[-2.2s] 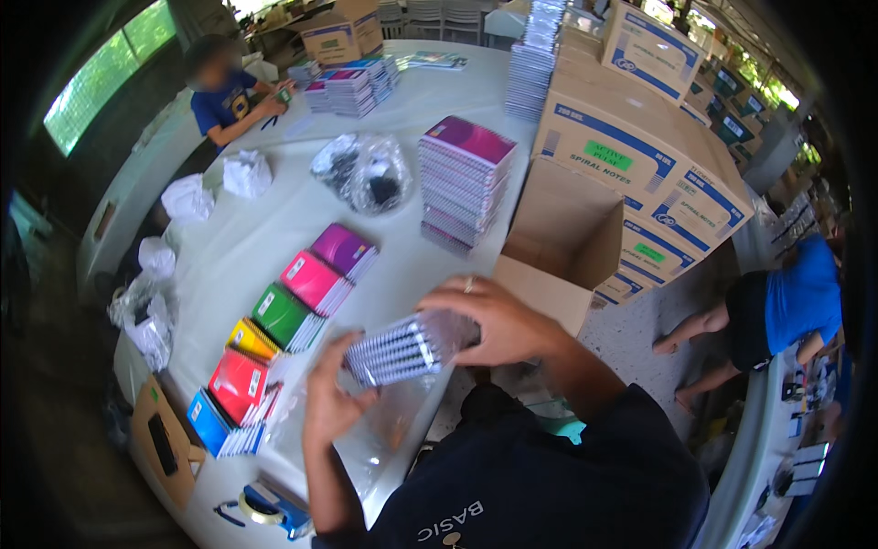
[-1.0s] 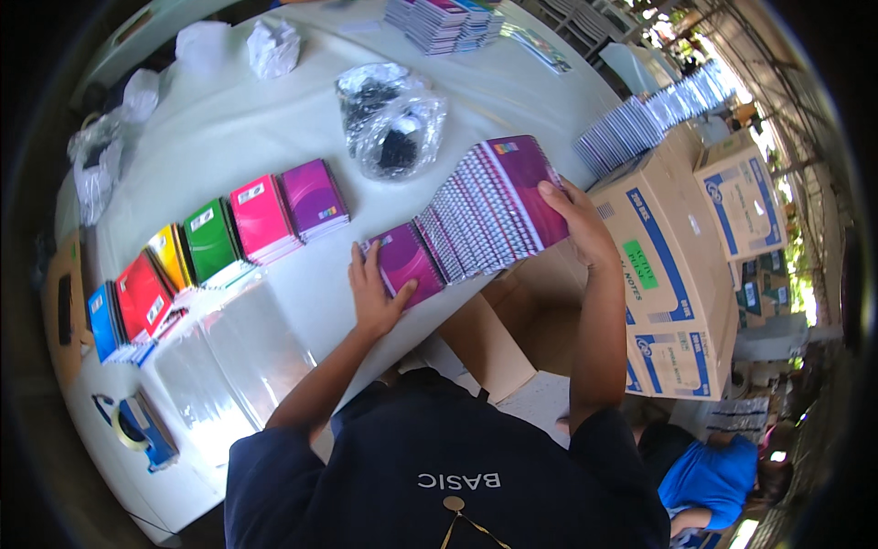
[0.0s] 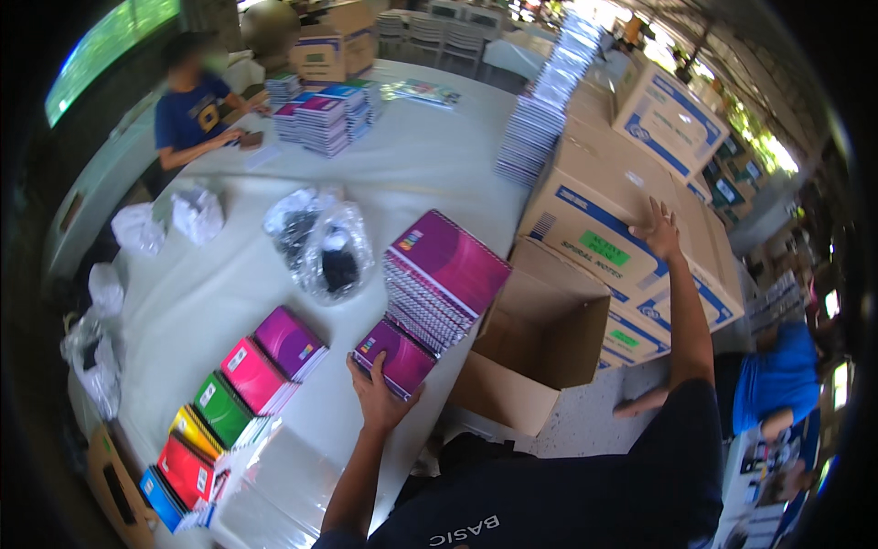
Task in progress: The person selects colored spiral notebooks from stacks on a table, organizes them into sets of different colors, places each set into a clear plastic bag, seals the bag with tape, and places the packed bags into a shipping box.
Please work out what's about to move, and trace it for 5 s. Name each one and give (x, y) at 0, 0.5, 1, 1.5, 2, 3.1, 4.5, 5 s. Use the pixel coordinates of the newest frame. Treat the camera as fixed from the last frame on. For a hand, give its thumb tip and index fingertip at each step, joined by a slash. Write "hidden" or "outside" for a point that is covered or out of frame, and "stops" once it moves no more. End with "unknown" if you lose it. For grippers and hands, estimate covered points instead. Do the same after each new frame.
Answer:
wrapped pack of notebooks with purple cover: (392, 358) (450, 272) (489, 214) (517, 190) (501, 188) (488, 216) stops
tall stack of wrapped notebook packs: (439, 281) (467, 213) (504, 166) (528, 142) (516, 140) (508, 169) stops
set of assorted colored spiral notebooks: hidden hidden hidden hidden hidden (302, 414) (343, 412) (335, 399)
left hand: (419, 388)/(379, 352) (453, 319)/(419, 281) (482, 260)/(456, 223) (509, 237)/(489, 201) (502, 243)/(481, 213) (290, 537)/(299, 513) (276, 388)/(263, 366) (261, 423)/(227, 405)

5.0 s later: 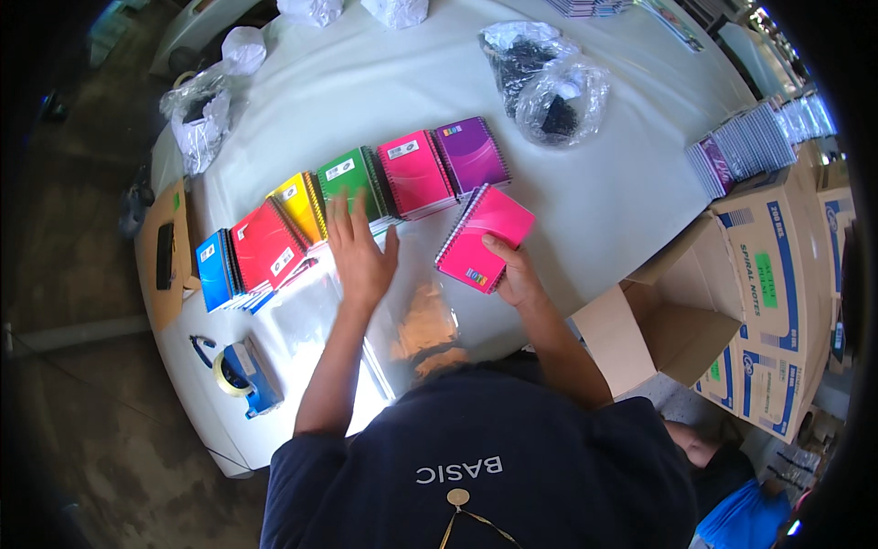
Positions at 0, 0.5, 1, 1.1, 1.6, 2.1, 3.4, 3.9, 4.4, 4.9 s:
set of assorted colored spiral notebooks: (484, 239) (453, 272) (450, 284) (449, 269) (456, 253) (442, 266) (446, 272) (422, 320) (360, 348) (385, 360)
green spiral notebook: (351, 185) (433, 249) (455, 288) (452, 274) hidden hidden hidden hidden hidden hidden
red spiral notebook: (268, 246) (268, 246) (268, 246) (268, 246) (268, 246) (341, 233) hidden hidden hidden hidden
yellow spiral notebook: (302, 206) (302, 206) (302, 206) (302, 206) (302, 206) (302, 206) (308, 215) (425, 318) hidden hidden
left hand: (386, 227)/(359, 191) (394, 262)/(378, 256) (384, 216)/(378, 188) (369, 217)/(362, 197) (319, 260)/(283, 227) (318, 277)/(308, 264) (276, 252)/(279, 243) (368, 281)/(381, 265) (378, 369)/(339, 337) (400, 374)/(364, 343)
right hand: (490, 238)/(483, 221) (497, 226)/(453, 228) (463, 271)/(439, 269) (462, 264)/(444, 258) (463, 254)/(456, 237) (457, 254)/(443, 247) (476, 249)/(442, 255) (435, 290)/(401, 290) (374, 376)/(364, 319) (384, 383)/(380, 335)

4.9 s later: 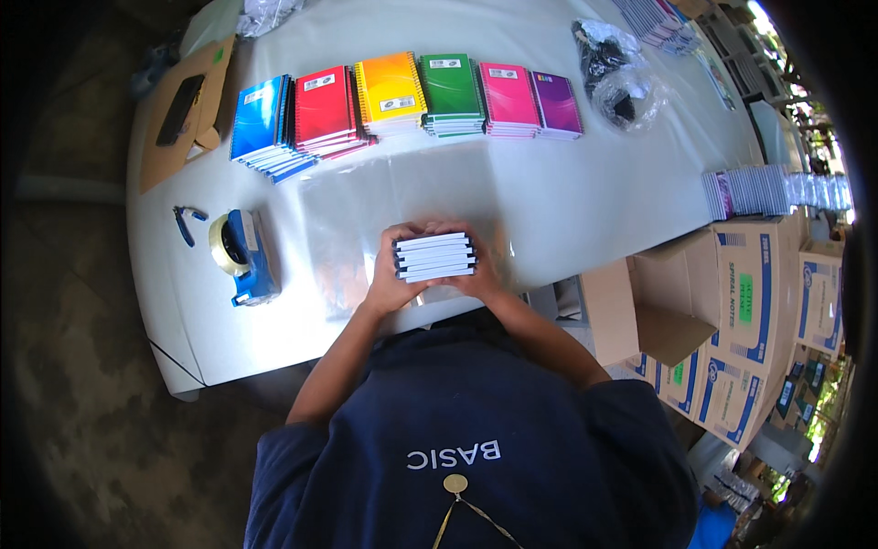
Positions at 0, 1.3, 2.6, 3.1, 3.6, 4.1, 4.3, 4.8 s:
set of assorted colored spiral notebooks: (434, 257) (422, 230) (422, 215) (403, 236) (409, 241) stops
blue spiral notebook: (259, 117) (259, 117) (421, 212) hidden hidden hidden hidden hidden
left hand: (441, 277)/(414, 234) (370, 202)/(345, 197) (327, 186)/(336, 179) (402, 268)/(378, 209) (410, 284)/(367, 214) (405, 274)/(355, 210) (429, 278)/(373, 217) (423, 263)/(385, 223)
right hand: (426, 282)/(438, 228) (448, 218)/(411, 214) (455, 198)/(428, 194) (414, 273)/(426, 197) (424, 277)/(430, 202) (429, 243)/(424, 197) (426, 260)/(423, 208) (411, 272)/(426, 208)

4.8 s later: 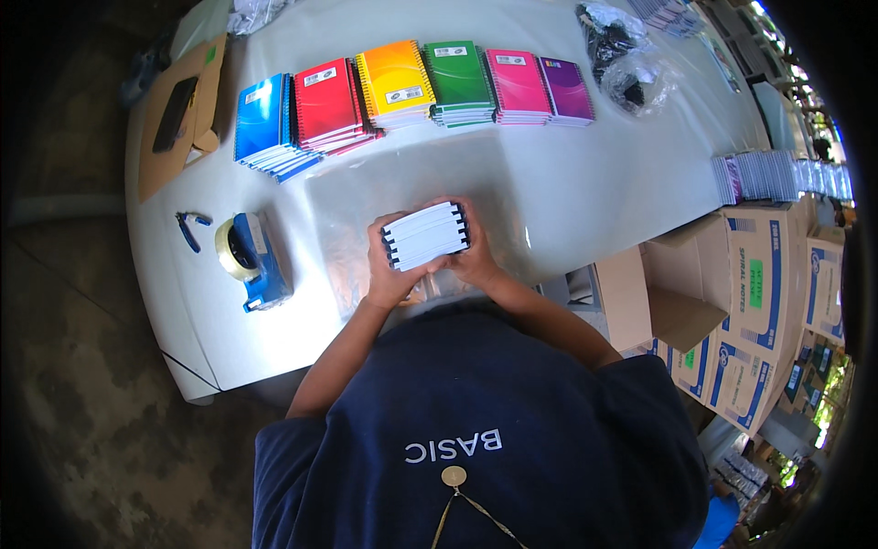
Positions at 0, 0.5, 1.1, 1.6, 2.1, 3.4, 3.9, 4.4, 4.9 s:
set of assorted colored spiral notebooks: (424, 236) (406, 209) (414, 214) (415, 216) (416, 217) (411, 216) (417, 224) (420, 223) (424, 220)
blue spiral notebook: hidden (406, 209) (414, 214) (415, 216) (416, 217) (411, 216) (417, 224) (420, 223) (424, 220)
clear plastic wrapping sheet: (418, 220) (418, 220) (418, 220) (418, 220) (425, 219) (419, 229) (415, 230) (415, 236) (423, 237)
left hand: (439, 257)/(399, 217) (411, 225)/(399, 230) (408, 215)/(373, 234) (382, 222)/(359, 192) (363, 235)/(358, 227) (427, 238)/(422, 211) (380, 119)/(367, 113) (412, 224)/(403, 183) (330, 294)/(303, 277)
right hand: (429, 268)/(440, 201) (418, 219)/(440, 222) (427, 215)/(461, 231) (448, 209)/(458, 181) (488, 216)/(492, 201) (424, 230)/(434, 234) (420, 232)/(435, 232) (417, 233)/(425, 229) (428, 239)/(436, 238)

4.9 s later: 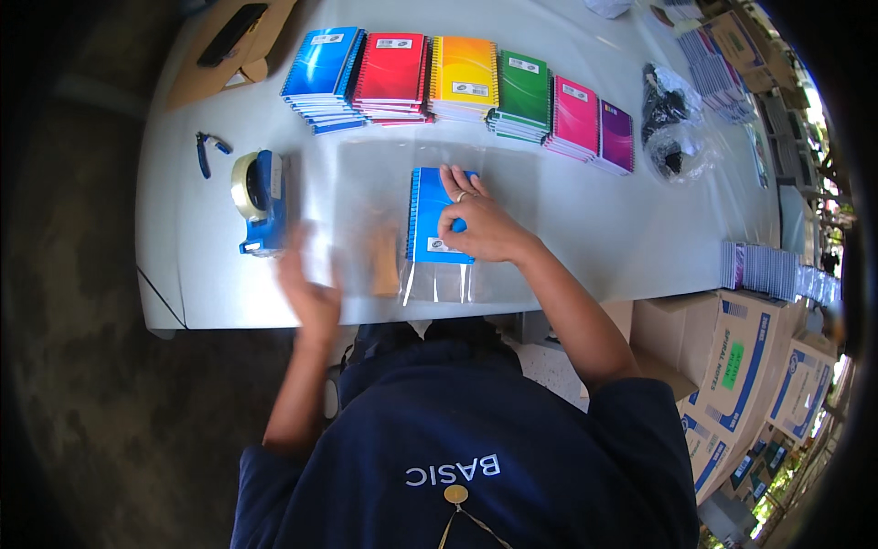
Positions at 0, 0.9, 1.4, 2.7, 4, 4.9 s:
set of assorted colored spiral notebooks: (443, 215) (438, 215) (432, 209) (448, 208) (439, 206) (412, 195)
blue spiral notebook: (443, 215) (438, 215) (432, 209) hidden hidden (414, 221)
clear plastic wrapping sheet: (443, 231) (439, 231) (436, 222) (454, 210) (442, 208) (415, 197)
left hand: (331, 262)/(308, 236) (391, 193)/(388, 207) (420, 200)/(394, 174) (447, 193)/(454, 182) (402, 214)/(419, 236) (426, 259)/(427, 248)
right hand: (444, 235)/(451, 237) (440, 236)/(433, 172) (444, 200)/(491, 151) (451, 231)/(456, 201) (450, 231)/(458, 208) (446, 222)/(466, 138)

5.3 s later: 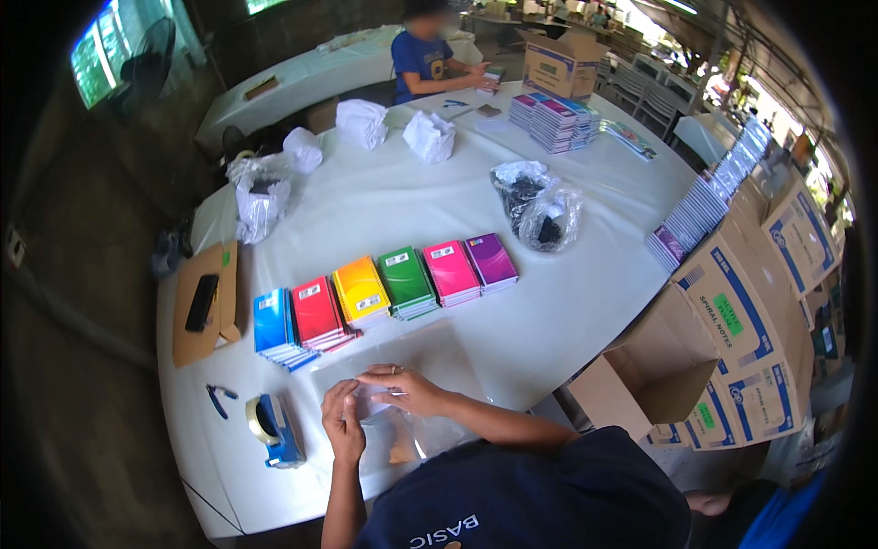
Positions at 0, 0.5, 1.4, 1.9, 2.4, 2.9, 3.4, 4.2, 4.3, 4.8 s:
left hand: (353, 397)/(353, 384) (339, 436)/(311, 388) (361, 411)/(345, 394) (392, 423)/(339, 392) (337, 347)/(336, 341) (362, 402)/(369, 391) (268, 446)/(273, 449) (372, 403)/(386, 422) (372, 406)/(384, 427) (351, 415)/(344, 416)
right hand: (373, 403)/(358, 376) (393, 402)/(381, 358) (376, 380)/(376, 368) (379, 417)/(375, 383) (380, 417)/(363, 396) (377, 400)/(370, 379) (382, 399)/(375, 376) (381, 405)/(368, 386) (382, 406)/(363, 389) (384, 400)/(362, 358)

